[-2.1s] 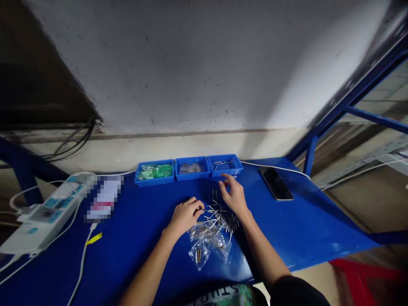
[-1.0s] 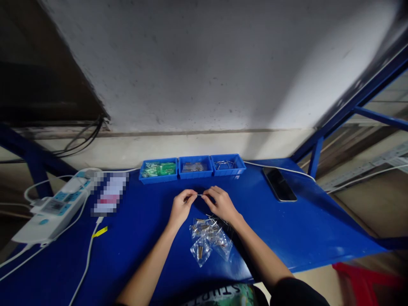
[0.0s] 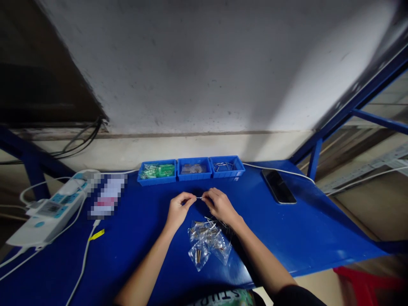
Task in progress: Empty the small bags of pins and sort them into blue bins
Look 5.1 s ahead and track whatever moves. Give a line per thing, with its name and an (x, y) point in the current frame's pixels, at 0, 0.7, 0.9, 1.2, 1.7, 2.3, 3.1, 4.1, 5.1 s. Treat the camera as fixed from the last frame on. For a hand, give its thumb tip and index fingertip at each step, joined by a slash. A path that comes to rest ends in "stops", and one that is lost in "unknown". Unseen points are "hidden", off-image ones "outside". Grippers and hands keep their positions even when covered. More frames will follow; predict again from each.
left hand: (195, 198)/(195, 199) (192, 196)/(193, 203) (193, 196)/(195, 204) (193, 196)/(195, 199) (194, 197)/(197, 203) (204, 216)/(207, 218) (191, 196)/(193, 197) (196, 198)/(197, 199) (197, 200)/(199, 199)
right hand: (204, 199)/(203, 199) (204, 198)/(203, 198) (204, 198)/(203, 198) (204, 199)/(203, 199) (205, 198)/(203, 199) (226, 182)/(228, 175) (203, 199)/(202, 201) (205, 199)/(204, 198) (203, 202)/(205, 209)

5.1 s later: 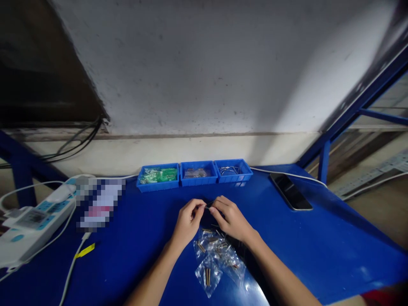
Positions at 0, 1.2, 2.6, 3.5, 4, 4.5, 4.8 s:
thin metal pin: hidden (212, 203) (205, 205) (225, 188) hidden hidden hidden
left hand: (203, 207)/(205, 206) (206, 202)/(208, 203) (200, 203)/(195, 212) (208, 205)/(211, 210) (209, 207)/(211, 209) (205, 201)/(204, 210) (204, 199)/(206, 201)
right hand: (211, 208)/(213, 217) (228, 197)/(226, 202) (212, 206)/(210, 207) (234, 194)/(230, 194) (219, 198)/(216, 201) (215, 205)/(213, 205) (214, 203)/(214, 207)

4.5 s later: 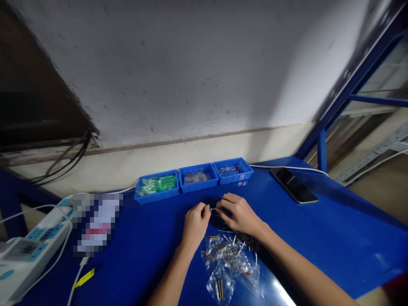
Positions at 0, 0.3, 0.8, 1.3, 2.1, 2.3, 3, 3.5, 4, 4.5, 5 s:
thin metal pin: (213, 209) (212, 206) (210, 209) (211, 204) (244, 184) hidden hidden hidden hidden hidden hidden
left hand: (208, 207)/(208, 216) (207, 205)/(209, 206) (205, 204)/(207, 215) (209, 206)/(209, 204) (209, 206)/(212, 212) (215, 215)/(219, 210) (206, 204)/(209, 213) (209, 207)/(212, 213) (207, 207)/(206, 219) (212, 209)/(213, 209) (208, 207)/(208, 216)
right hand: (219, 209)/(217, 210) (218, 207)/(218, 211) (216, 209)/(215, 211) (218, 204)/(221, 213) (250, 186)/(246, 188) (247, 172)/(248, 170) (220, 212)/(219, 209) (222, 208)/(223, 211) (221, 212)/(218, 213) (222, 205)/(222, 209) (218, 211)/(215, 212)

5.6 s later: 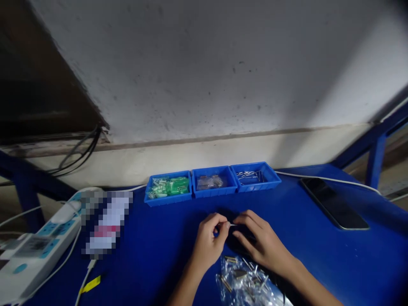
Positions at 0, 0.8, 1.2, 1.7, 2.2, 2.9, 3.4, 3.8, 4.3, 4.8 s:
small clear bag of brass pins: outside outside outside outside outside outside (237, 198) (206, 177) (219, 182) (226, 178)
thin metal pin: (232, 224) (324, 187) hidden hidden hidden hidden hidden hidden hidden hidden
left hand: (227, 222)/(229, 229) (225, 236)/(229, 239) (231, 260)/(233, 254) (202, 274)/(206, 263) outside outside (235, 206)/(245, 205) (197, 174)/(200, 172) (205, 186)/(220, 175) (219, 185)/(230, 184)
right hand: (237, 232)/(233, 225) (327, 206)/(333, 199) (266, 261)/(260, 234) (245, 269)/(233, 257) outside outside (256, 209)/(247, 212) (221, 178)/(210, 173) (236, 185)/(224, 182) (233, 175)/(225, 188)

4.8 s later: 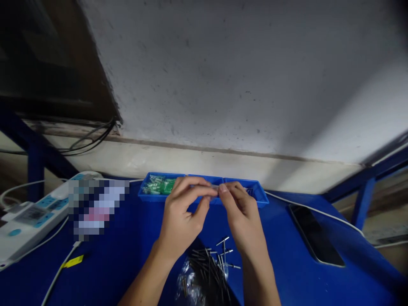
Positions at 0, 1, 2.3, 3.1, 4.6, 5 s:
left hand: (207, 194)/(216, 195) (206, 194)/(219, 198) (225, 237)/(225, 237) (199, 182)/(196, 189) (205, 191)/(207, 185) (204, 189)/(204, 205)
right hand: (221, 188)/(212, 198) (228, 183)/(223, 190) (241, 194)/(238, 183) (213, 198)/(212, 194) (225, 193)/(220, 204) (222, 199)/(219, 210)

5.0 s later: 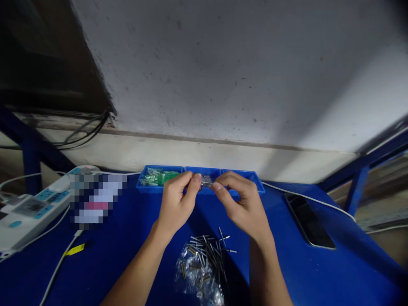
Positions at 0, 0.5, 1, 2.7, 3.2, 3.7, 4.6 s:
thin metal pin: hidden hidden hidden (206, 221) (202, 223) (196, 232) (194, 238)
left hand: (199, 176)/(199, 193) (218, 234)/(225, 236) (215, 209)/(219, 211) unknown
right hand: (216, 185)/(213, 196) (259, 168)/(256, 179) (218, 190)/(215, 193) (214, 224)/(212, 228) (210, 225)/(209, 229) (205, 231)/(209, 242) (197, 242)/(198, 247)

